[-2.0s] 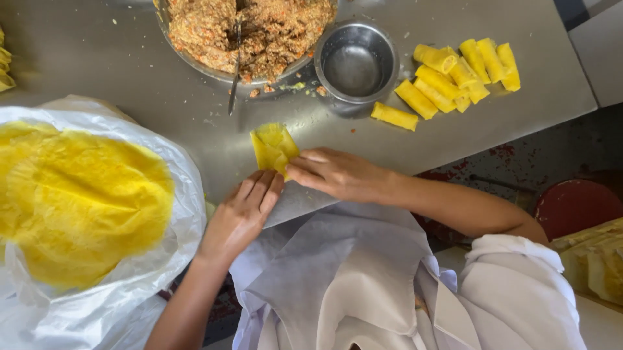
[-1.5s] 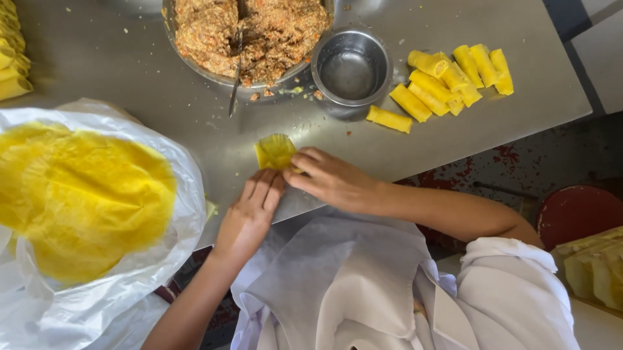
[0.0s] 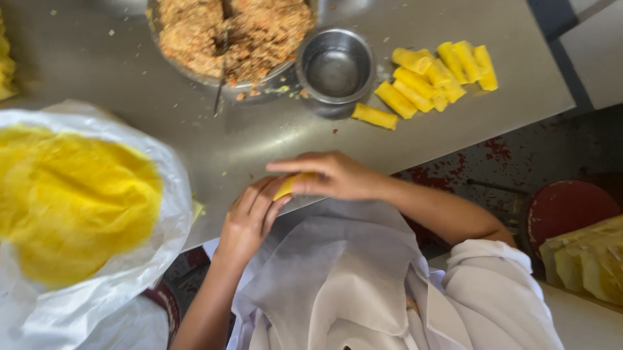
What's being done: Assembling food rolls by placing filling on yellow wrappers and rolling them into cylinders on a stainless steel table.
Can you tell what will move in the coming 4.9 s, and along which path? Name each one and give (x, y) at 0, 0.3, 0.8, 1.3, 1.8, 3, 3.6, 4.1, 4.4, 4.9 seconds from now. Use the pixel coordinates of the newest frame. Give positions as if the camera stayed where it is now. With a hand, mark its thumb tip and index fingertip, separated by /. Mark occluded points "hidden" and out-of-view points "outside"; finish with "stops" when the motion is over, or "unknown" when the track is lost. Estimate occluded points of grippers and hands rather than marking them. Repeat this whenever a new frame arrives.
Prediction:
yellow wrapper roll: (290, 185) (426, 92) (474, 48) (476, 52) stops
yellow wrapper roll: hidden hidden hidden hidden (233, 208) (278, 176) (274, 169) stops
metal fork: (220, 80) (220, 80) (220, 80) (220, 80) (220, 80) (220, 80) (263, 53) (304, 27) (330, 147) (318, 134)
left hand: (289, 199)/(284, 179) (255, 187)/(260, 179) (258, 185)/(262, 178) (168, 202)/(136, 191) (154, 207)/(175, 200) (278, 219)/(286, 214) (273, 217)/(282, 208) (273, 219)/(282, 208) (271, 217)/(271, 224) (272, 217)/(272, 225)
right hand: (290, 190)/(268, 165) (427, 113)/(427, 101) (480, 63)/(485, 43) (429, 61)/(432, 25) (244, 184)/(228, 164) (243, 122)/(210, 118) outside (312, 9)/(305, 22) (323, 140)/(321, 144) (318, 127)/(312, 131)

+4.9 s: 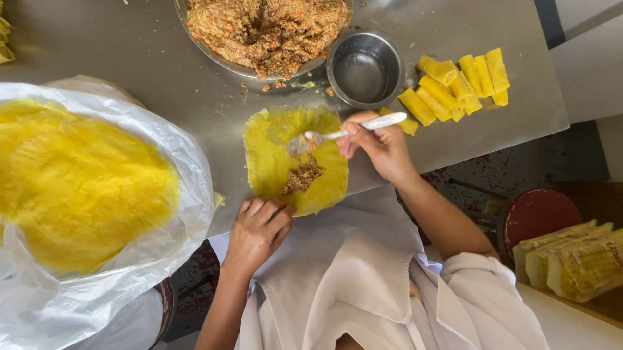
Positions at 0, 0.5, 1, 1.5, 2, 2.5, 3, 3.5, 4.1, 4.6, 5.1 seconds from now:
yellow wrapper roll: (296, 159) (293, 145) (294, 144) (283, 138) (289, 134) (295, 143) (295, 146) (303, 168) (299, 162) (299, 155) (307, 168)
metal fork: (345, 133) (255, 71) stops
left hand: (290, 210)/(290, 218) (271, 141)/(267, 140) (269, 174)/(272, 171) (289, 169)/(292, 160) (292, 170)/(296, 163) (293, 173)/(298, 165) (286, 180)/(301, 174) (301, 203)/(306, 196) (292, 179)/(297, 176) (285, 156)/(292, 149) (305, 180)/(304, 161)
right hand: (348, 127)/(340, 130) (308, 94)/(276, 86) (327, 158)/(329, 164) (309, 166)/(297, 163) (313, 169)/(294, 160) (315, 173)/(299, 146) (319, 166)/(299, 150) (320, 194)/(307, 187) (310, 177)/(307, 164) (314, 149)/(301, 145) (309, 175)/(306, 160)

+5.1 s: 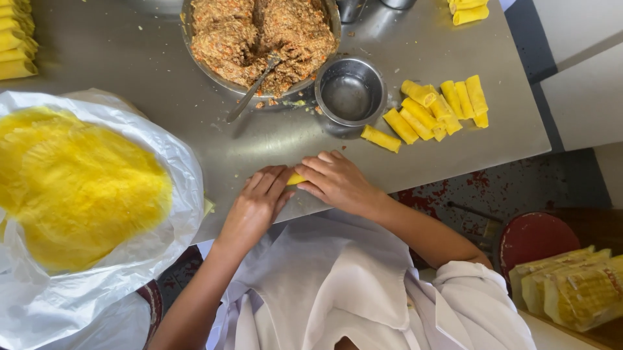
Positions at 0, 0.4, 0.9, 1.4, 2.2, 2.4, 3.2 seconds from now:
yellow wrapper roll: (296, 179) (295, 182) (296, 182) (287, 184) (292, 177) (312, 163) (490, 98)
left hand: (294, 190)/(293, 172) (286, 192)/(287, 172) (290, 193)/(291, 173) (286, 190)/(291, 179) (269, 181)/(277, 168) (264, 179)/(272, 162) (268, 184)/(274, 171)
right hand: (298, 186)/(296, 172) (295, 191)/(280, 163) (300, 187)/(285, 166) (301, 185)/(287, 176) (305, 175)/(290, 168) (322, 167)/(307, 152) (495, 109)/(500, 96)

